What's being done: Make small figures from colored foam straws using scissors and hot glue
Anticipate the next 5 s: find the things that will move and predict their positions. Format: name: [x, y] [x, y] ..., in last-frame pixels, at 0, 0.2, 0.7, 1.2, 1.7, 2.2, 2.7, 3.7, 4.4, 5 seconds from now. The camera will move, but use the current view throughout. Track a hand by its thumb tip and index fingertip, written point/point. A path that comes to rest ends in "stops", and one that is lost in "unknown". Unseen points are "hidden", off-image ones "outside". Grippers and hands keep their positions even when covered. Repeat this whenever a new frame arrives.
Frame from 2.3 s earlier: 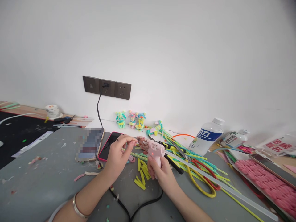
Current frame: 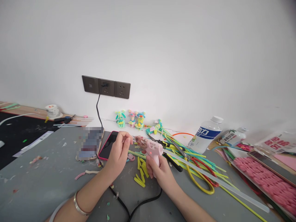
left hand: [129, 138]/[130, 143] [129, 138]/[131, 144] [130, 139]/[131, 146] [133, 141]/[131, 147] [136, 144]/[134, 149] [134, 144]/[131, 150] [135, 142]/[133, 150] [135, 143]/[134, 150] [137, 145]/[136, 147] [139, 147]/[138, 152]
right hand: [146, 154]/[141, 155] [146, 154]/[141, 155] [146, 154]/[142, 156] [146, 154]/[141, 154] [146, 154]/[143, 157] [147, 154]/[143, 157] [147, 154]/[142, 156] [147, 154]/[143, 156] [147, 154]/[143, 157] [147, 154]/[150, 165]

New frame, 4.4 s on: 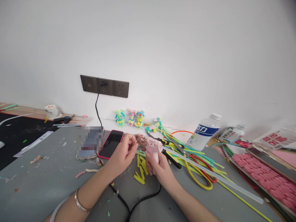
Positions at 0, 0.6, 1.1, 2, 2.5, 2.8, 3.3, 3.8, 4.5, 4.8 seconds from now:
pink hot glue gun: [154, 146] [155, 145] [162, 142] [162, 143] [162, 142] [162, 142] [160, 143] [162, 142] [153, 147] [151, 150]
short yellow foam straw piece: [138, 161] [138, 161] [138, 161] [138, 161] [140, 162] [140, 153] [142, 152] [145, 151] [139, 158] [137, 161]
left hand: [136, 143]/[135, 146] [138, 145]/[138, 150] [140, 148]/[138, 153] [139, 152]/[131, 161] [135, 159]/[137, 162] [135, 153]/[137, 155] [143, 152]/[145, 153] [143, 150]/[143, 151] [135, 142]/[137, 144] [136, 143]/[138, 144]
right hand: [146, 152]/[143, 155] [147, 151]/[149, 163] [155, 146]/[151, 151] [155, 145]/[153, 152] [155, 146]/[151, 151] [154, 145]/[151, 150] [147, 149]/[147, 148] [149, 148]/[148, 145] [143, 155]/[145, 157] [140, 158]/[143, 161]

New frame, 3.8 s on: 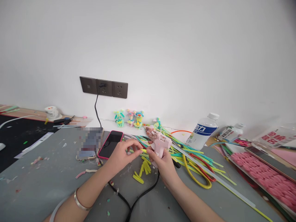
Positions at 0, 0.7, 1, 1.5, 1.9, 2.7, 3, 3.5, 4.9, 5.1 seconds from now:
pink hot glue gun: [160, 142] [152, 147] [150, 150] [149, 150] [149, 150] [149, 149] [148, 149] [150, 148] [152, 145] [151, 145]
short yellow foam straw piece: [144, 151] [138, 158] [136, 161] [135, 163] [134, 164] [135, 163] [134, 163] [135, 161] [139, 158] [138, 157]
left hand: [142, 150]/[142, 151] [134, 142]/[136, 144] [135, 143]/[137, 144] [133, 143]/[137, 144] [132, 144]/[136, 146] [134, 144]/[137, 146] [132, 145]/[136, 148] [131, 141]/[133, 144] unknown
right hand: [148, 148]/[147, 145] [142, 155]/[144, 157] [139, 158]/[143, 161] [139, 160]/[141, 162] [138, 161]/[141, 163] [138, 159]/[141, 161] [138, 159]/[141, 162] [138, 158]/[141, 159] [141, 154]/[142, 151] [141, 154]/[142, 151]

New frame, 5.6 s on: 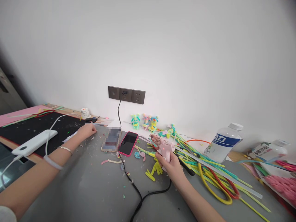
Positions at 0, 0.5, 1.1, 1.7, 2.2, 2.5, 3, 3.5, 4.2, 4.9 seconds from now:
left hand: [96, 132]/[95, 134] [97, 131]/[91, 134] [105, 127]/[103, 129] [104, 131]/[101, 132] [95, 137]/[92, 138] [95, 137]/[93, 137] [92, 130]/[91, 126] [99, 134]/[94, 133] [96, 133]/[94, 133] [97, 133]/[99, 130]

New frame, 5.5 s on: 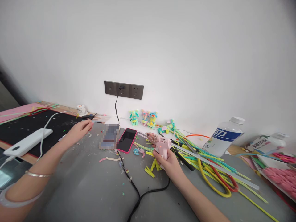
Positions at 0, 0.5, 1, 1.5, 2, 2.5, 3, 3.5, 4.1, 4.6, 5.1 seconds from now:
pink hot glue gun: [162, 144] [169, 142] [171, 141] [171, 142] [171, 142] [171, 142] [171, 142] [171, 142] [170, 142] [171, 142] [174, 142]
short yellow foam straw piece: [149, 154] [155, 151] [156, 150] [156, 151] [156, 150] [156, 151] [156, 151] [156, 150] [156, 151] [155, 151] [155, 146]
left hand: [95, 123]/[90, 130] [142, 139]/[139, 141] [149, 135]/[144, 144] [147, 135]/[141, 144] [152, 139]/[149, 147] [153, 143]/[146, 147] [152, 144]/[149, 149] [152, 145]/[149, 148] [154, 151]/[151, 147] [154, 150]/[153, 150] [153, 143]/[152, 146]
right hand: [152, 150]/[152, 147] [157, 146]/[156, 145] [159, 144]/[158, 144] [159, 145]/[158, 147] [159, 145]/[159, 146] [159, 146]/[160, 150] [159, 146]/[158, 146] [159, 145]/[157, 144] [159, 145]/[158, 147] [158, 146]/[160, 154] [157, 148]/[157, 145]

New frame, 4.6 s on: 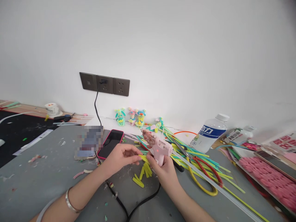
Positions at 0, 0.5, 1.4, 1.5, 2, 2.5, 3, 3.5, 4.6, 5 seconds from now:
short yellow foam straw piece: [144, 158] [144, 152] [143, 157] [143, 157] [145, 158] [143, 156] [143, 154] [142, 150] [131, 139] [131, 139]
left hand: [143, 158]/[142, 157] [140, 151]/[140, 153] [143, 157]/[141, 163] [143, 158]/[141, 161] [144, 157]/[141, 160] [141, 157]/[142, 159] [140, 154]/[140, 156] [134, 149]/[136, 152] [127, 140]/[129, 142] [127, 140]/[129, 141]
right hand: [146, 154]/[149, 161] [146, 156]/[146, 151] [148, 155]/[148, 157] [148, 154]/[148, 156] [148, 154]/[147, 155] [146, 153]/[147, 153] [148, 151]/[148, 147] [149, 150]/[149, 144] [150, 153]/[144, 161] [149, 153]/[146, 163]

